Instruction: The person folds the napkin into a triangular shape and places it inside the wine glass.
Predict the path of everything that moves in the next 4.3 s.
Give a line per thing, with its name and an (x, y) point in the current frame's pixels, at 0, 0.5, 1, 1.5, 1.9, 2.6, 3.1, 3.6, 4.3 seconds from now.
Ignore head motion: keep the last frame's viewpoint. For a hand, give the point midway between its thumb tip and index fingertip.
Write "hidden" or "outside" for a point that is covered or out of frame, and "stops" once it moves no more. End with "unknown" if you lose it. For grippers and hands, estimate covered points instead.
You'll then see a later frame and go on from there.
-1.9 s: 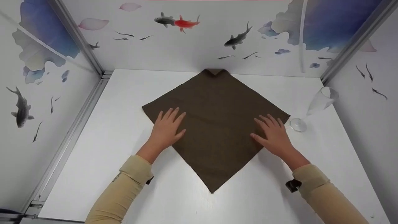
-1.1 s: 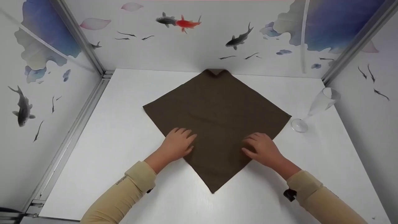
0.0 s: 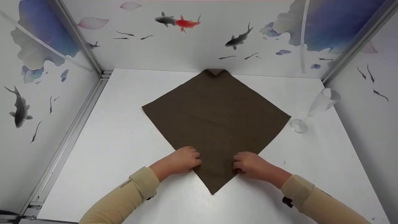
brown cloth napkin: (216, 119) (216, 120) (216, 119) (217, 119) (216, 119) (216, 119) (216, 120) (217, 123) (218, 128)
left hand: (198, 167) (197, 166) (199, 163) (199, 161) (197, 157) (201, 155) (201, 157) (200, 159) (200, 162)
right hand: (237, 172) (237, 173) (237, 169) (239, 166) (239, 159) (240, 156) (242, 155) (242, 158) (244, 163)

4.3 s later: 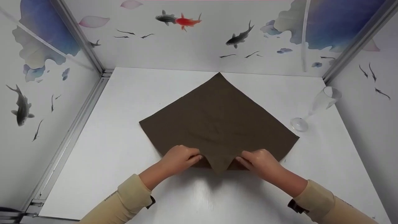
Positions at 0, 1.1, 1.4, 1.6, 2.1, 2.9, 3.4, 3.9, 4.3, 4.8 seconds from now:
brown cloth napkin: (218, 127) (220, 119) (220, 119) (220, 119) (221, 118) (219, 114) (220, 114) (219, 113) stops
left hand: (200, 160) (206, 122) (207, 115) (205, 113) (204, 110) (207, 96) (209, 95) (207, 91) (206, 88) (207, 87)
right hand: (244, 161) (245, 126) (246, 117) (248, 115) (246, 111) (240, 96) (240, 96) (236, 93) (235, 89) (232, 85)

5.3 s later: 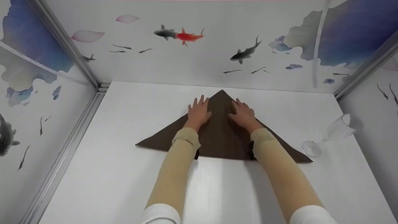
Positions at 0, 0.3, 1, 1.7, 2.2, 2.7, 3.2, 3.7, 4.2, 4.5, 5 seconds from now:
left hand: (212, 106) (215, 109) (217, 123) (219, 141) unknown
right hand: (234, 108) (232, 112) (235, 125) (229, 142) (224, 154) (224, 163) (228, 167) (241, 166) (254, 163) unknown

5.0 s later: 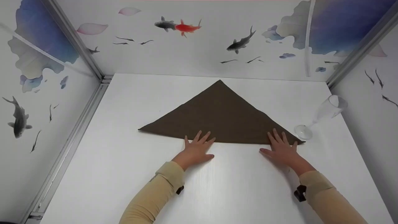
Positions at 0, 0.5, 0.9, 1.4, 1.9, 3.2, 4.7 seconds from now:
right hand: (266, 141) (266, 141) (257, 141) (242, 145) (239, 146) unknown

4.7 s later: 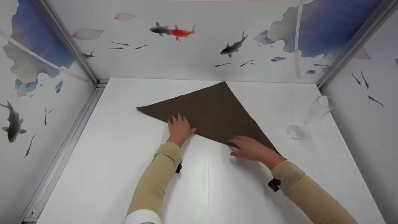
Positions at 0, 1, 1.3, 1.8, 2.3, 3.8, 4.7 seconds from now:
brown cloth napkin: (216, 116) (215, 116) (215, 116) (214, 116) (214, 115) (208, 116) (206, 118)
left hand: (193, 123) (218, 131) (220, 134) (220, 133) (216, 132) (205, 133) (204, 139)
right hand: (233, 148) (254, 142) (254, 143) (251, 145) (244, 146) (227, 151) (230, 131)

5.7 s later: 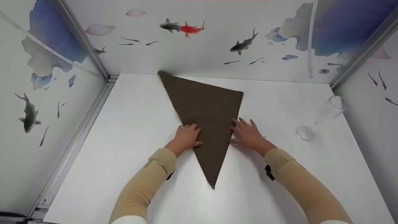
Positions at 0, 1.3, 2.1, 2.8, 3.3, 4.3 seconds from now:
brown cloth napkin: (207, 117) (202, 120) (200, 120) (199, 122) (199, 123) (204, 126)
right hand: (233, 134) (223, 148) (215, 155) (211, 162) (226, 140) (233, 143)

